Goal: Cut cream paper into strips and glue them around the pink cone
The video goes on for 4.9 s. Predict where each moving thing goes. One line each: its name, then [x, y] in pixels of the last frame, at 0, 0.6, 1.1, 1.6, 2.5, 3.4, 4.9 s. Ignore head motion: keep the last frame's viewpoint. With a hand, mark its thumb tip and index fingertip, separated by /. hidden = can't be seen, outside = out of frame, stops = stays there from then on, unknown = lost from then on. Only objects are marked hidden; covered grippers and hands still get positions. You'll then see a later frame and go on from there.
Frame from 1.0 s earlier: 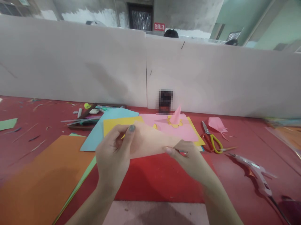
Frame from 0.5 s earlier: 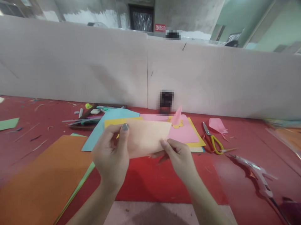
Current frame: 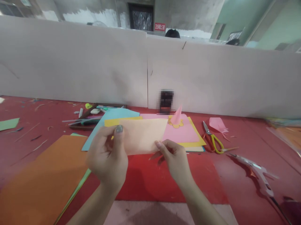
cream paper sheet: [140, 136] [139, 138] [130, 134] [146, 130] [151, 127] [153, 136] [154, 135]
scissors with red and yellow handles: [212, 137] [212, 137] [212, 137] [212, 137] [212, 137] [209, 136] [214, 129]
left hand: [117, 130]/[123, 133] [114, 130]/[119, 132] [103, 124]/[107, 124] unknown
right hand: [156, 142]/[157, 153] [149, 148]/[143, 158] [146, 152]/[146, 156] [159, 144]/[159, 153] [179, 132]/[177, 136] [211, 145]/[214, 140] [197, 130]/[200, 137]

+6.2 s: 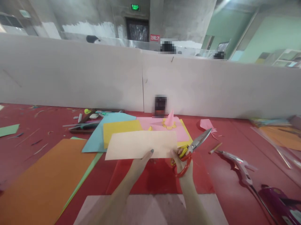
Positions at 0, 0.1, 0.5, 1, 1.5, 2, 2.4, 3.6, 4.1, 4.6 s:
cream paper sheet: [142, 144] [144, 145] [141, 143] [118, 145] [111, 149] [105, 153] [103, 154] [104, 150] [108, 147] hidden
scissors with red and yellow handles: [189, 152] [189, 152] [189, 153] [180, 157] [165, 163] stops
left hand: [152, 150]/[154, 158] [154, 149]/[157, 161] [151, 147]/[154, 157] [137, 142]/[142, 149] [130, 142]/[138, 148] [138, 143]/[145, 154] [137, 142]/[143, 154] [139, 142]/[142, 152] [138, 143]/[142, 150] unknown

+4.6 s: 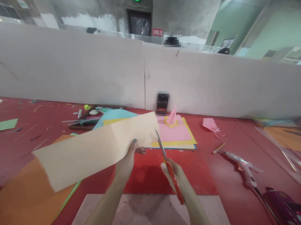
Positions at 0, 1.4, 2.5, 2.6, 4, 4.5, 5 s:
cream paper sheet: hidden [115, 146] [118, 146] [121, 146] [120, 146] [121, 146] [127, 146]
scissors with red and yellow handles: [167, 162] [171, 160] [172, 159] [172, 159] [175, 159] [175, 161] [173, 158]
right hand: [161, 164]/[168, 172] [165, 161]/[168, 170] [166, 160]/[166, 169] stops

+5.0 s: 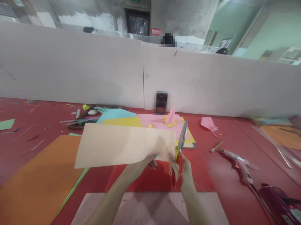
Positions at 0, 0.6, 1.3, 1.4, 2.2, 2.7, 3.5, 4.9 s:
cream paper sheet: [126, 146] [112, 134] [122, 123] [123, 124] [124, 124] [123, 124] [122, 125] [131, 125]
left hand: [155, 153]/[155, 168] [145, 130]/[148, 141] [154, 126]/[155, 135] [155, 127]/[157, 137] [156, 129]/[158, 141] [155, 128]/[157, 140] [155, 130]/[156, 141] [161, 134]/[163, 148]

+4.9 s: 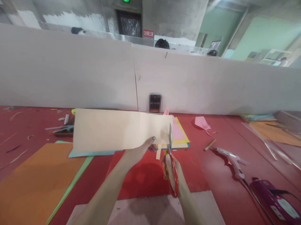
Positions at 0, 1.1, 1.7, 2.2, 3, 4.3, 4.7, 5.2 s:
cream paper sheet: [123, 130] [127, 130] [126, 130] [133, 131] [134, 131] [138, 132] [129, 128] [116, 131]
scissors with red and yellow handles: [171, 156] [171, 155] [173, 155] [175, 155] [175, 155] [176, 156] [170, 155] [164, 160]
left hand: [154, 137]/[156, 151] [155, 135]/[157, 149] [157, 139]/[159, 152] [159, 141]/[159, 154] [159, 141]/[160, 154] [160, 143]/[160, 156] [152, 133]/[154, 144] [150, 131]/[153, 143]
right hand: [166, 154]/[163, 162] [167, 155]/[166, 165] [169, 154]/[167, 163] [171, 153]/[167, 162] [172, 153]/[168, 164] [170, 153]/[169, 165] [165, 155]/[164, 159] [157, 160]/[158, 167]

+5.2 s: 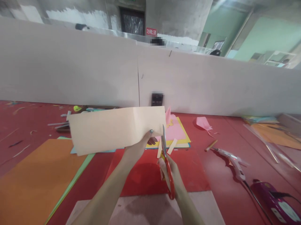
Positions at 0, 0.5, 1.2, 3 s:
cream paper sheet: [119, 129] [118, 130] [121, 129] [137, 130]
left hand: [153, 130]/[156, 142] [154, 131]/[157, 144] [154, 131]/[156, 142] [161, 137]/[163, 150]
right hand: [159, 158]/[160, 166] [160, 157]/[161, 166] [159, 158]/[164, 168] [166, 154]/[166, 165]

